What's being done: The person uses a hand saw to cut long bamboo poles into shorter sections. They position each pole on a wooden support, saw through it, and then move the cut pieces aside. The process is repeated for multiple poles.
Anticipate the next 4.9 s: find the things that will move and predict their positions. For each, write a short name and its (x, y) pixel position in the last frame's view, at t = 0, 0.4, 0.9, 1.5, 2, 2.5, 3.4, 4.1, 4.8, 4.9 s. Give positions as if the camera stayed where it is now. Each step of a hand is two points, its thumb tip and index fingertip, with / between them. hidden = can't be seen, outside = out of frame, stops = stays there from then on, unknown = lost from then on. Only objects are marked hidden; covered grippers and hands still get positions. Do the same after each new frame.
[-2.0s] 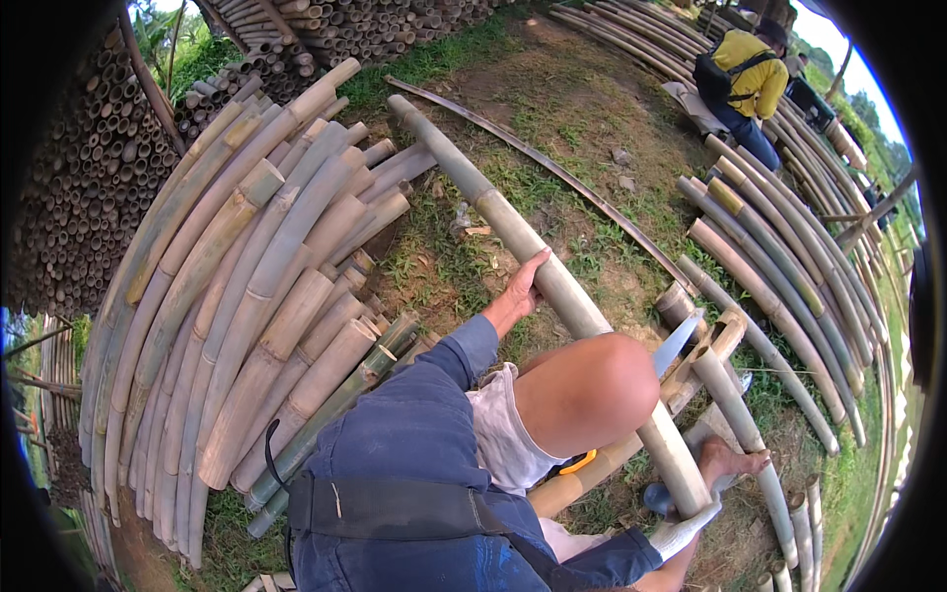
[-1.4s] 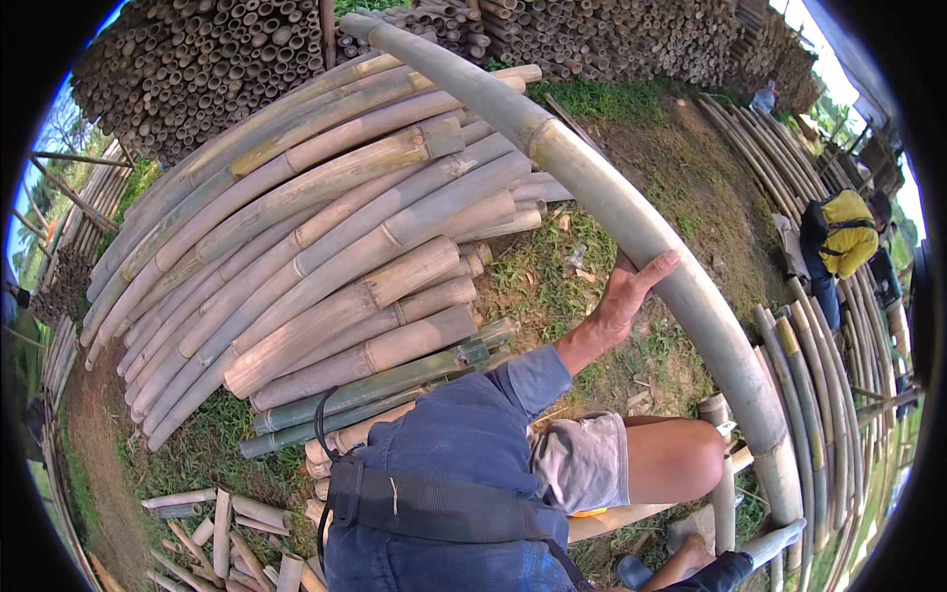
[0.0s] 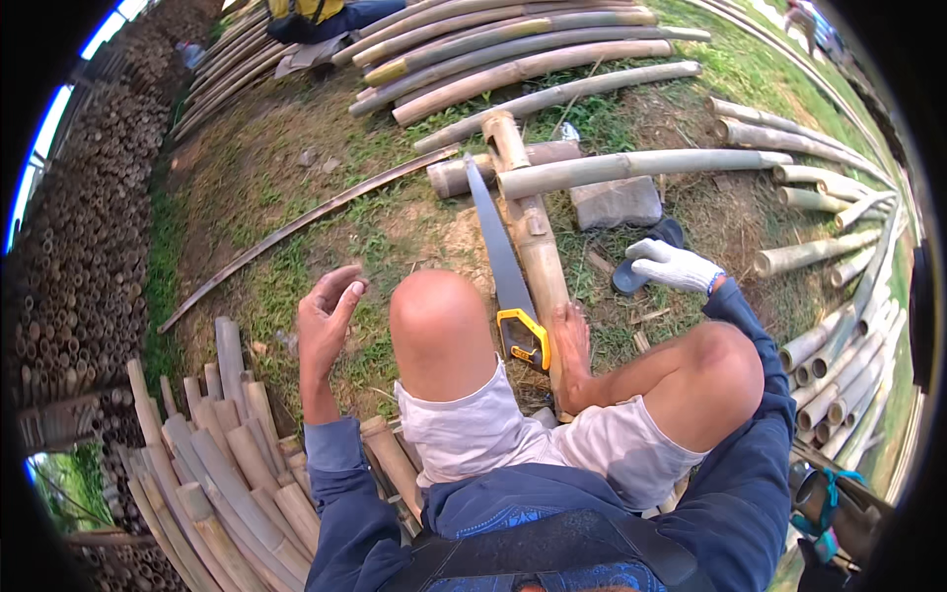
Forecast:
short grey-green bamboo pole: (644, 163) (703, 172) (727, 201) (824, 264) (852, 391) (863, 409) hidden hidden hidden hidden
left hand: (359, 284)/(356, 269) (528, 208)/(535, 164) (540, 260)/(540, 220) (710, 294)/(711, 239) (817, 398)/(800, 384) (692, 274)/(689, 259) (567, 281)/(565, 267) (564, 314)/(567, 304) (713, 284)/(721, 263) (756, 285)/(761, 256)
right hand: (636, 266)/(631, 254) (609, 318)/(604, 309) (633, 205)/(615, 194) (788, 261)/(779, 243) (804, 423)/(803, 404) (858, 387)/(848, 404) (821, 369)/(833, 375) (704, 363)/(720, 367) stops

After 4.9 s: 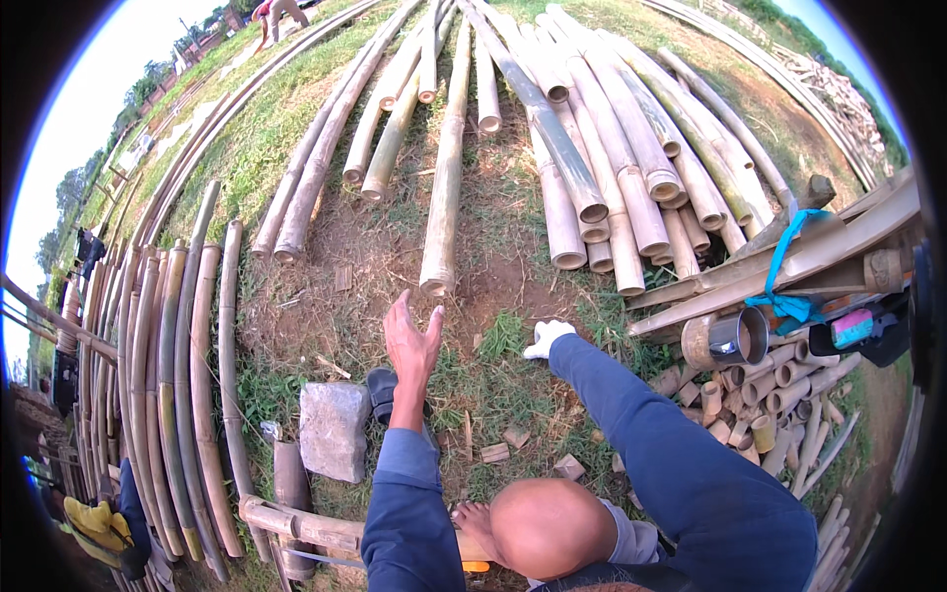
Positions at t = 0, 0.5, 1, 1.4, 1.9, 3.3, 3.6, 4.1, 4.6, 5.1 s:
long green bamboo pole: (530, 101) (530, 101) (530, 101) (524, 76) (440, 89) (181, 538) (254, 452) (249, 511) outside (241, 538)
left hand: (438, 310)/(404, 291) (456, 268)/(415, 262) (572, 195)/(555, 207) (590, 188)/(591, 198) (428, 248)/(480, 238) outside (336, 569)/(313, 544) (336, 582)/(284, 551) outside/(309, 570) outside
right hand: (524, 357)/(538, 337) (521, 358)/(537, 337) (519, 360)/(534, 340) (531, 343)/(535, 338) (527, 356)/(538, 338) (555, 329)/(569, 313) (554, 325)/(569, 310) (521, 351)/(534, 327) (363, 435)/(357, 452) (236, 463)/(250, 450)

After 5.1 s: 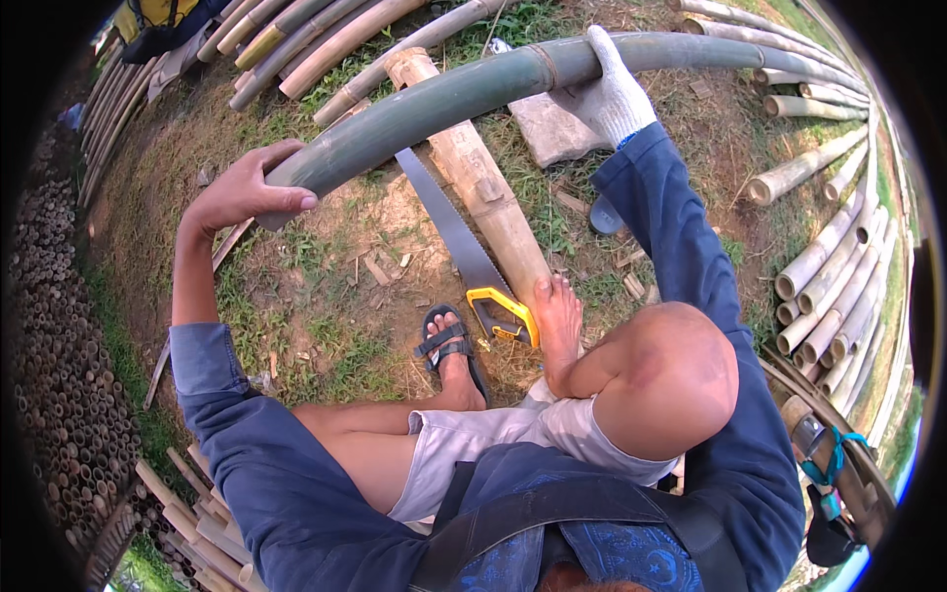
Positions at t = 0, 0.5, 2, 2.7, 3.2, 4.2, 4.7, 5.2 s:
long green bamboo pole: (577, 59) (563, 76) (627, 59) (644, 24) (634, 26) (578, 21) (567, 18) (585, 19)
left hand: (311, 207)/(311, 153) (286, 220)/(291, 183) (337, 192)/(329, 147) (301, 152)/(319, 126) (309, 127)/(336, 108) (293, 142)/(283, 136) (261, 139)/(267, 142) (437, 78)/(431, 13)
right hand: (588, 33)/(573, 43) (605, 48)/(583, 58) (626, 80)/(604, 99) (524, 167)/(528, 134) (435, 328)/(437, 304) (484, 335)/(484, 313) (479, 335)/(479, 313) (450, 365)/(456, 325)

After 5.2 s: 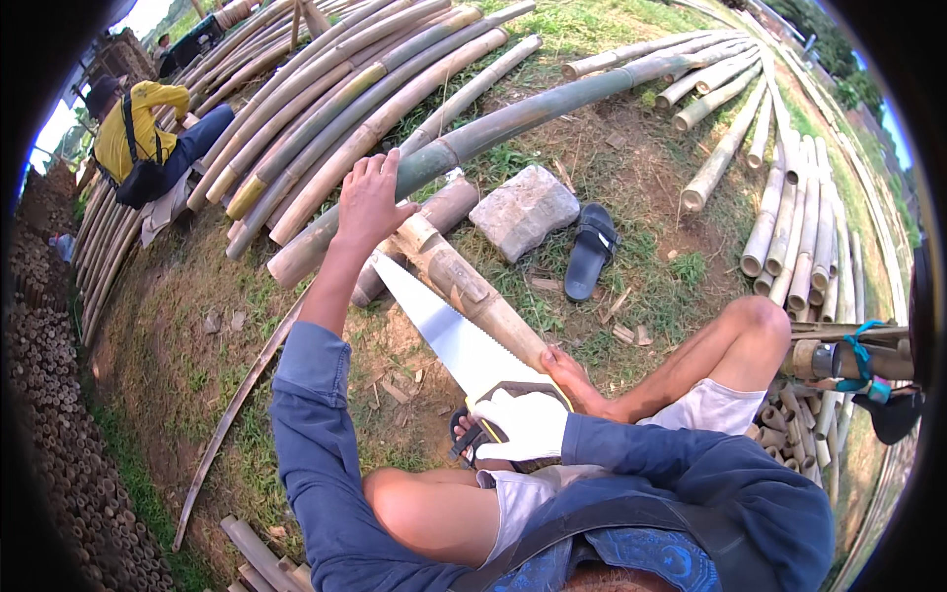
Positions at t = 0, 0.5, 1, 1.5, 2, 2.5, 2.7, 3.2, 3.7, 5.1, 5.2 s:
long green bamboo pole: (511, 118) (533, 100) (578, 117) (573, 128) (565, 136) (563, 148) (485, 247) (368, 354) (375, 328) (405, 345) (394, 348)
hand saw with yellow handle: (471, 352) (832, 293) (746, 238) (686, 292) (558, 280) stops
thin split bamboo strip: (237, 403) (237, 403) (237, 403) (237, 403) (237, 403) (237, 403) (237, 403) (237, 403) (237, 403) (258, 390) (260, 374)
left hand: (413, 205)/(395, 149) (409, 185)/(400, 153) (267, 362)/(242, 327) (349, 325)/(323, 253) (426, 261)/(422, 202) (227, 444)/(209, 412) (224, 500)/(190, 487) (425, 331)/(397, 285) (350, 393)/(326, 341) (299, 343)/(291, 329) (296, 326)/(288, 317)
right hand: (488, 448)/(483, 413) (680, 331)/(664, 260) (710, 324)/(722, 294) (659, 381)/(664, 357) (641, 117)/(594, 111) (435, 219)/(413, 220) (428, 442)/(396, 436) (620, 147)/(607, 150) (576, 132)/(554, 148) (518, 250)/(478, 221) (513, 237)/(476, 211)

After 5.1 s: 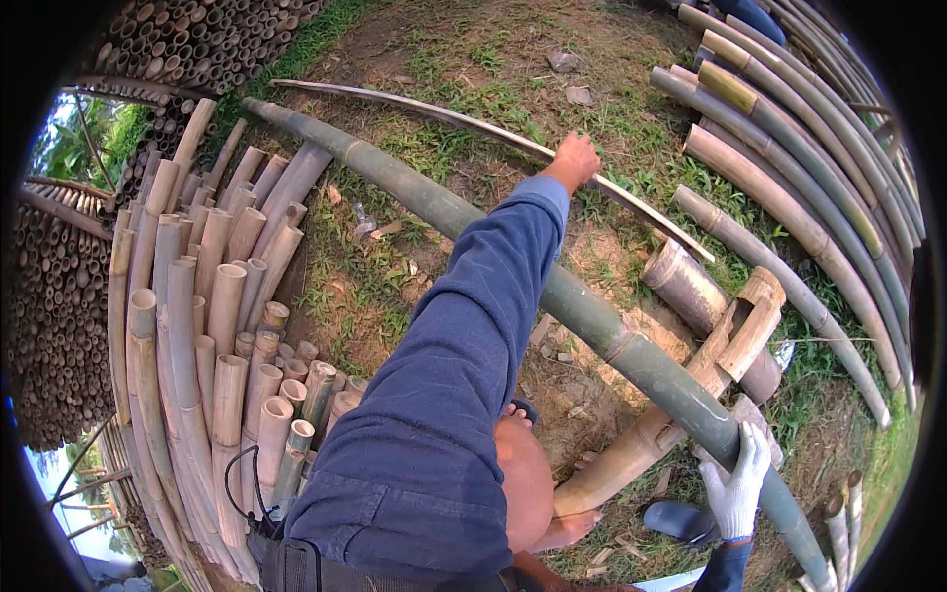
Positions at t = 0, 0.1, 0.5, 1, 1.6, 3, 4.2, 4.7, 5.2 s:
long green bamboo pole: (607, 333) (602, 319) (569, 314) (557, 307) (550, 304) (681, 388) (737, 407) (722, 397) (719, 391)
hand saw with yellow handle: (666, 582) (666, 582) (666, 582) (666, 582) (666, 582) (666, 582) (666, 582) outside outside
thin split bamboo strip: (511, 136) (533, 136) (494, 183) (412, 170) (404, 174) (471, 228) (494, 193) (483, 191) (475, 188)
left hand: (579, 176)/(593, 162) (599, 170)/(607, 158) (600, 277)/(604, 238) (507, 257)/(499, 214) (473, 248)/(482, 204) (521, 289)/(558, 245) (582, 282)/(612, 235) (585, 286)/(615, 242) (592, 291)/(619, 242)
right hand: (709, 471)/(745, 427) (723, 468)/(757, 425) (725, 405)/(749, 334) (599, 345)/(602, 273) (558, 317)/(558, 249) (709, 454)/(745, 415) (575, 522)/(578, 493) (578, 549)/(588, 524) outside

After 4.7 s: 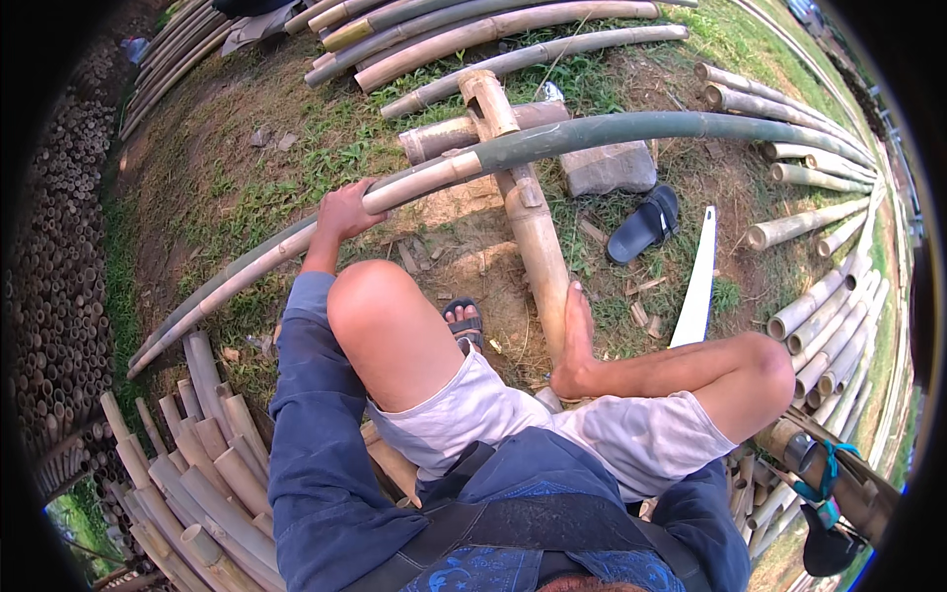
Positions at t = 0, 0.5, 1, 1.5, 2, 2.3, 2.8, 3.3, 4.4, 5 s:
long green bamboo pole: (518, 148) (512, 147) (459, 162) (493, 153) (507, 154) (498, 154) (497, 162) (483, 161) (457, 167) (457, 165)
hand saw with yellow handle: (695, 303) (835, 283) (664, 171) (545, 175) (504, 213) (495, 200) (520, 276) (497, 250) (487, 211) (490, 232)
thin split bamboo strip: (289, 247) (283, 252) (280, 259) (284, 254) (300, 241) (297, 242) (301, 244) (298, 243) (337, 246) (337, 246)
right hand: (585, 306)/(575, 296) (845, 379)/(846, 365) (710, 305)/(687, 294) (548, 249)/(563, 235) (496, 268)/(514, 245) (500, 257)/(527, 221) (536, 352)/(554, 306) (519, 320)/(532, 277) (504, 270)/(516, 236) (507, 299)/(523, 261)

